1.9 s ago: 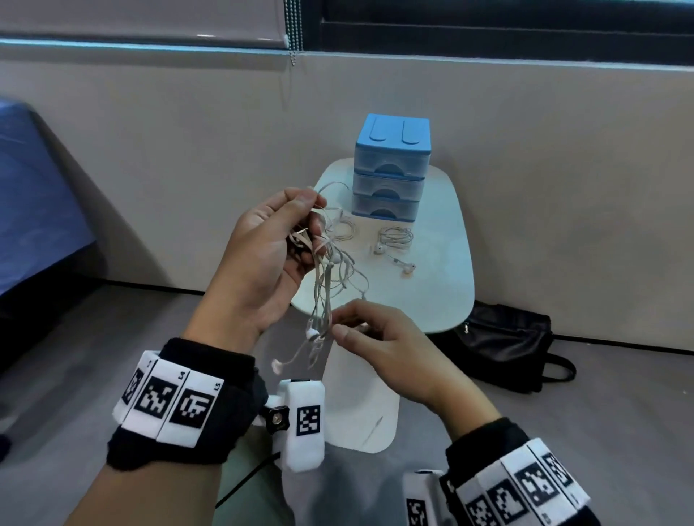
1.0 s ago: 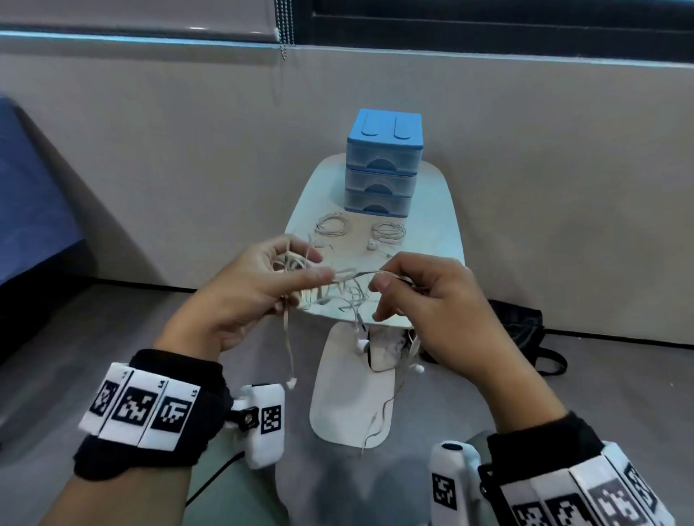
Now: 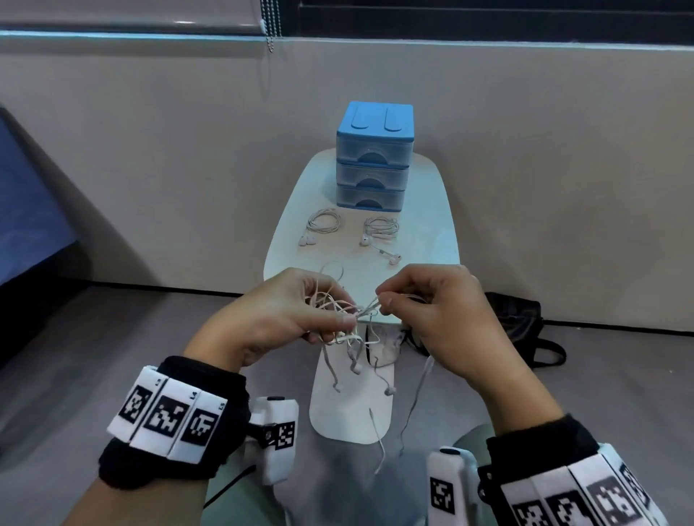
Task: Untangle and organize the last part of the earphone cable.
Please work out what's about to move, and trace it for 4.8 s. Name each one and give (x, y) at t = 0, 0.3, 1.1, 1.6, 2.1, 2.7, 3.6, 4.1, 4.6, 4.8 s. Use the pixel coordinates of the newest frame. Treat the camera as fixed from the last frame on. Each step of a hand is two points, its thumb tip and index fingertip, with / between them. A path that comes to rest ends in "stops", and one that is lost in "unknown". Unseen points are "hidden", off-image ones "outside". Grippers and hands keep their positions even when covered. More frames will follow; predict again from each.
white wired earphones: (342, 320) (341, 307) (359, 300) (367, 281) (339, 289) (334, 310) (340, 298) (337, 303) (328, 303) (341, 294)
left hand: (353, 322)/(351, 314) (343, 293)/(349, 286) (370, 283)/(366, 267) (390, 293)/(383, 298) (373, 258)/(370, 282) (367, 250)/(363, 278) (359, 243)/(360, 255) (359, 247)/(353, 264) (346, 238)/(346, 247) (357, 230)/(360, 246)
right hand: (385, 299)/(381, 299) (375, 325)/(374, 328) (368, 262)/(367, 270) (399, 191)/(397, 194) (420, 249)/(418, 236) (364, 266)/(363, 259) (367, 266)/(372, 268) (431, 205)/(431, 223) (420, 197)/(418, 223) (353, 263)/(364, 279)

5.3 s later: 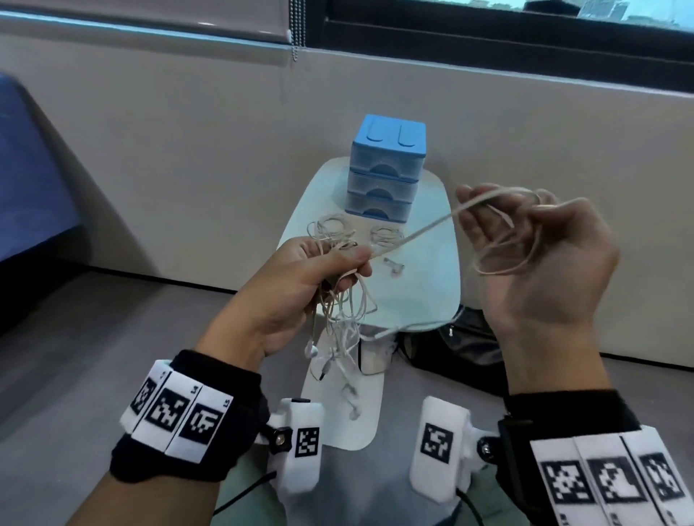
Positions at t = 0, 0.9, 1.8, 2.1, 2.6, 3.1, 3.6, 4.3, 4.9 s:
white wired earphones: (342, 304) (348, 318) (344, 326) (343, 328) (347, 326) (354, 323) (354, 316) (364, 323) (381, 330)
left hand: (374, 254)/(367, 269) (378, 276)/(375, 291) (381, 293)/(383, 311) (370, 315)/(366, 318) (366, 280)/(371, 306) (369, 279)/(371, 294) (365, 274)/(360, 283) (375, 281)/(375, 287) (395, 306)/(397, 273)
right hand: (529, 213)/(524, 220) (415, 261)/(430, 289) (380, 318)/(373, 290) (405, 278)/(432, 299) (406, 287)/(419, 302) (386, 292)/(377, 307) (387, 293)/(398, 314) (401, 300)/(401, 290) (401, 295)/(401, 296)

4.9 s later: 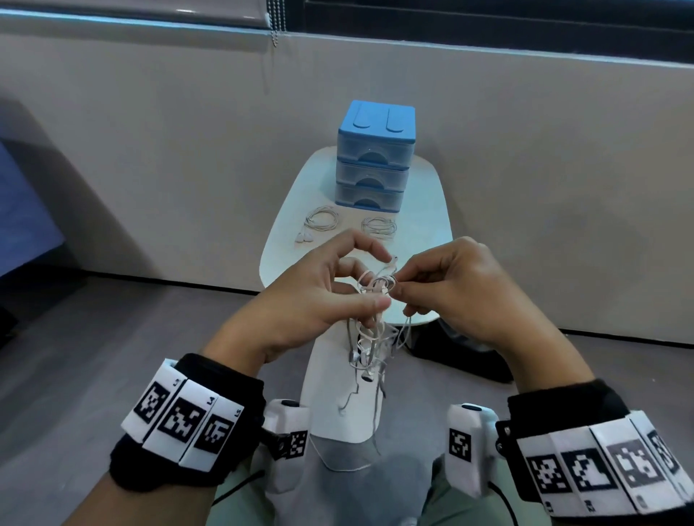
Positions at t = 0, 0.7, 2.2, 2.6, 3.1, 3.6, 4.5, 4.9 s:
white wired earphones: (372, 328) (363, 313) (383, 272) (362, 220) (355, 231) (344, 232) (334, 233) (332, 235)
left hand: (385, 302)/(385, 267) (366, 276)/(370, 257) (397, 229)/(406, 226) (382, 148)/(383, 171) (377, 162)/(388, 172) (382, 160)/(382, 172) (383, 167)/(377, 176) (381, 172)/(375, 178)
right hand: (391, 290)/(391, 291) (394, 274)/(400, 279) (422, 184)/(422, 198) (429, 153)/(425, 164) (417, 164)/(416, 150) (401, 164)/(402, 170) (392, 171)/(390, 174) (387, 178)/(390, 179)

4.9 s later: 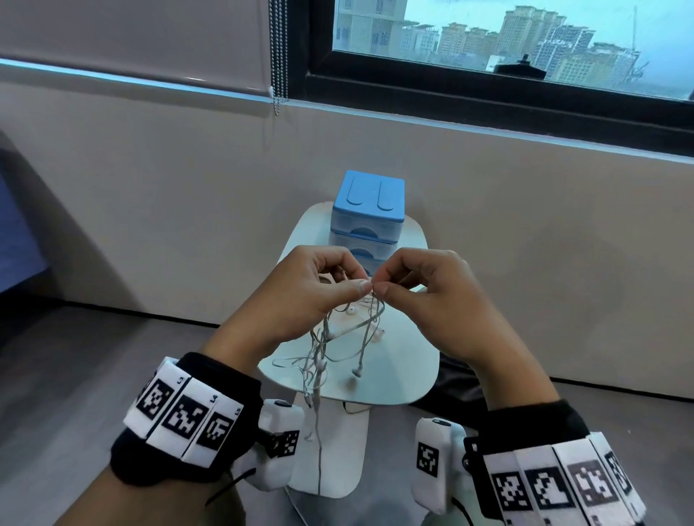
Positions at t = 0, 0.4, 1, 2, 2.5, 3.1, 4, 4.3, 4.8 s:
white wired earphones: (323, 342) (323, 343) (332, 359) (328, 355) (326, 350) (364, 353) (379, 352) (357, 334) (339, 348)
white flat-cable earphones: hidden hidden hidden hidden hidden (409, 288) (397, 315) (400, 297) (390, 250)
left hand: (371, 283)/(365, 288) (372, 279)/(367, 287) (350, 299)/(340, 311) (353, 274)/(353, 279) (351, 269)/(356, 268) (376, 323)/(378, 304) (396, 255)/(394, 274) (395, 255)/(402, 264) (361, 253)/(370, 278)
right hand: (377, 287)/(379, 291) (381, 284)/(388, 293) (446, 232)/(453, 210) (402, 282)/(407, 279) (346, 309)/(360, 328) (452, 184)/(445, 212) (397, 269)/(402, 297) (434, 219)/(425, 277) (411, 233)/(408, 234)

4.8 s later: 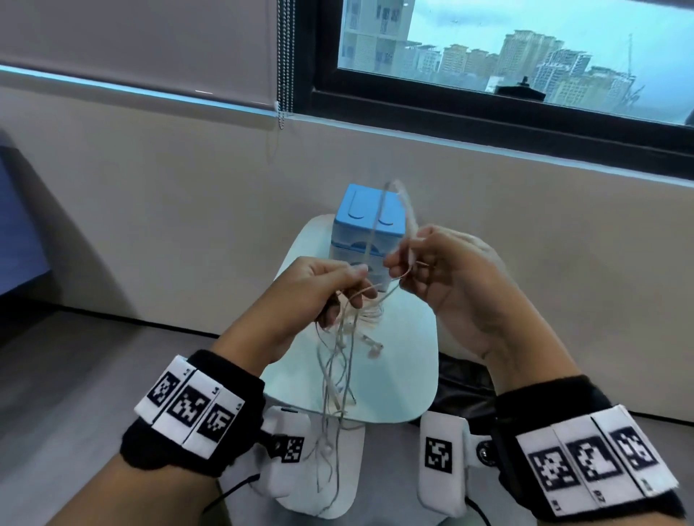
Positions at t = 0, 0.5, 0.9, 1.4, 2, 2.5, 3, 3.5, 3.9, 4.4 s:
white wired earphones: (337, 363) (328, 374) (334, 379) (319, 383) (324, 387) (317, 401) (316, 395) (301, 389) (294, 382) (328, 414)
white flat-cable earphones: (390, 266) (404, 336) (484, 338) (414, 367) (447, 350) (511, 259) (439, 316) (380, 362) (461, 306) (466, 219)
left hand: (361, 268)/(370, 293) (391, 319)/(395, 297) (359, 294)/(362, 327) (382, 292)/(370, 319) (380, 288)/(370, 318) (365, 337)/(347, 350) (366, 292)/(358, 321) (374, 291)/(368, 317) (325, 273)/(321, 298) (375, 381)/(382, 342)
right hand: (412, 249)/(409, 250) (399, 220)/(385, 250) (494, 227)/(497, 240) (390, 283)/(394, 303) (416, 251)/(423, 254) (566, 203)/(555, 215) (462, 259)/(452, 276) (362, 325)/(377, 327) (456, 272)/(462, 285) (501, 122)/(482, 135)

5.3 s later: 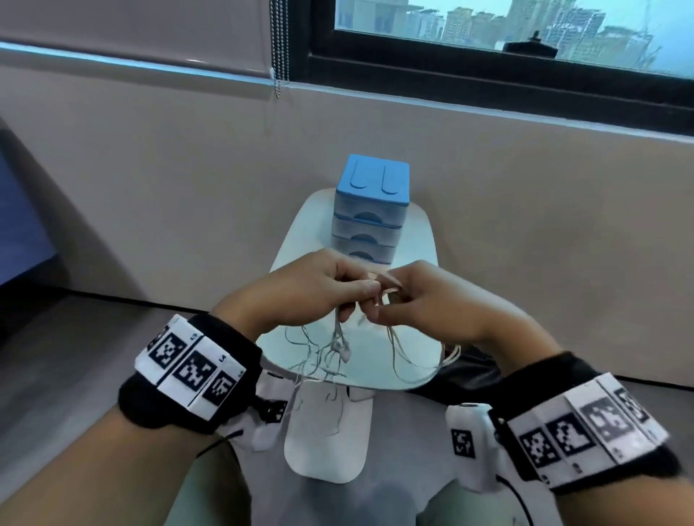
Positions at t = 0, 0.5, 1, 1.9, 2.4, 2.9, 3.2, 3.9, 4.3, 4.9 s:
white wired earphones: (320, 358) (332, 363) (251, 348) (274, 350) (283, 368) (287, 372) (294, 367) (343, 357) (412, 371) (346, 360)
white flat-cable earphones: (403, 342) (434, 244) (415, 265) (367, 331) (374, 351) (370, 343) (373, 344) (336, 410) stops
left hand: (381, 286)/(372, 312) (354, 327)/(358, 317) (302, 287)/(302, 307) (317, 290)/(330, 303) (325, 313)/(342, 323) (320, 303)/(340, 311) (331, 296)/(352, 301) (333, 269)/(356, 260) (280, 271)/(313, 263) (301, 353)/(316, 332)
right hand: (368, 311)/(372, 313) (429, 192)/(428, 212) (423, 222)/(419, 229) (383, 315)/(379, 270) (414, 287)/(407, 308) (411, 297)/(429, 288) (425, 304)/(467, 272) (334, 354)/(344, 375) (388, 335)/(385, 351) (491, 277)/(498, 304)

